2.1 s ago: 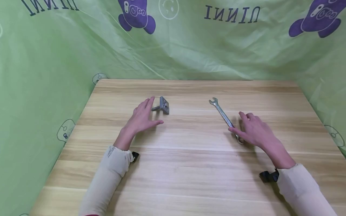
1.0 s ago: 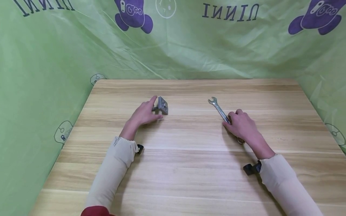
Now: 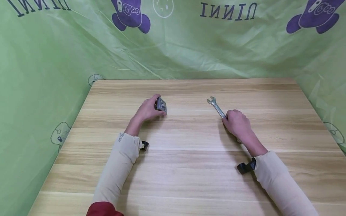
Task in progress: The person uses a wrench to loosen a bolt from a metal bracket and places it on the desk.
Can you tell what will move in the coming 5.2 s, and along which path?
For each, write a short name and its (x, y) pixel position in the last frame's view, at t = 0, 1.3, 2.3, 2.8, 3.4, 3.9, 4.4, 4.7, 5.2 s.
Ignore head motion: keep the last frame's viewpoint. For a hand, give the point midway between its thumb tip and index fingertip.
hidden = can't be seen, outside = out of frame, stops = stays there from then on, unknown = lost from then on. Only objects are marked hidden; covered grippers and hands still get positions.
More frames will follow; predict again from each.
silver combination wrench: (225, 118) (225, 118) (230, 115) (226, 109) (213, 106) (206, 111) (205, 111) (205, 112) (209, 113)
square gray metal bracket: (161, 106) (161, 106) (161, 106) (165, 105) (169, 101) (172, 102) (174, 102) (175, 104) (178, 112)
silver hex bolt: (163, 106) (164, 105) (163, 105) (167, 104) (170, 100) (173, 100) (175, 100) (177, 102) (180, 111)
left hand: (163, 104) (163, 104) (163, 107) (167, 106) (170, 102) (173, 102) (175, 102) (178, 105) (181, 114)
right hand: (227, 121) (226, 119) (229, 115) (219, 108) (205, 107) (199, 111) (197, 111) (196, 112) (201, 115)

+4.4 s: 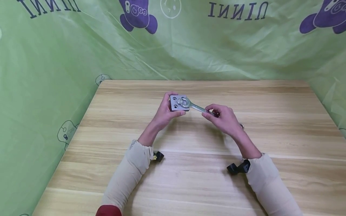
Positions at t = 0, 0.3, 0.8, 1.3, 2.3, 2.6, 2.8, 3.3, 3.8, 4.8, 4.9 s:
silver combination wrench: (212, 113) (212, 114) (216, 116) (216, 127) (224, 111) (218, 113) (216, 114) (222, 115) (222, 124) (224, 114) (222, 113)
square gray metal bracket: (180, 103) (181, 106) (184, 114) (189, 143) (185, 106) (185, 105) (186, 106) (190, 114) (194, 137) (189, 110) (188, 109)
silver hex bolt: (181, 101) (183, 104) (186, 112) (190, 141) (186, 104) (186, 104) (187, 104) (191, 112) (195, 135) (190, 108) (189, 108)
left hand: (181, 103) (184, 106) (187, 116) (190, 144) (187, 106) (187, 106) (187, 106) (192, 116) (196, 140) (192, 112) (191, 110)
right hand: (204, 113) (202, 114) (207, 117) (210, 133) (214, 112) (208, 114) (206, 114) (212, 117) (215, 130) (217, 116) (214, 116)

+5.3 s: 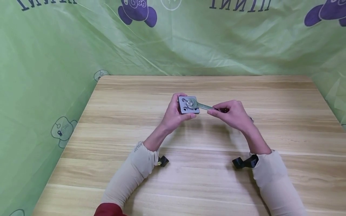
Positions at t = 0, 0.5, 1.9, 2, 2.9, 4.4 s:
silver combination wrench: (220, 110) (226, 114) (238, 111) (239, 109) (255, 111) (259, 113)
square gray metal bracket: (189, 105) (195, 118) (186, 123) (186, 123) (185, 122) (184, 120)
silver hex bolt: (190, 103) (197, 116) (187, 122) (186, 121) (186, 120) (185, 118)
left hand: (192, 105) (197, 120) (189, 127) (187, 126) (186, 124) (184, 121)
right hand: (210, 112) (218, 117) (231, 114) (233, 112) (247, 110) (252, 110)

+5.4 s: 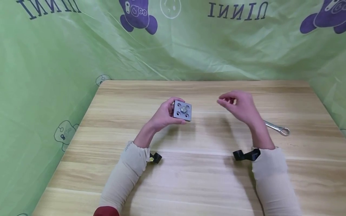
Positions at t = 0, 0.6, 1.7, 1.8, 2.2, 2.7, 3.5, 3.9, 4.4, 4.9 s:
silver hex bolt: (184, 110) (187, 108) (190, 111) stops
left hand: (185, 113) (188, 110) (192, 114) stops
right hand: (220, 100) (189, 112) (190, 113) (190, 114) (190, 114) (191, 114) (189, 112) (189, 113) (190, 110) (190, 114)

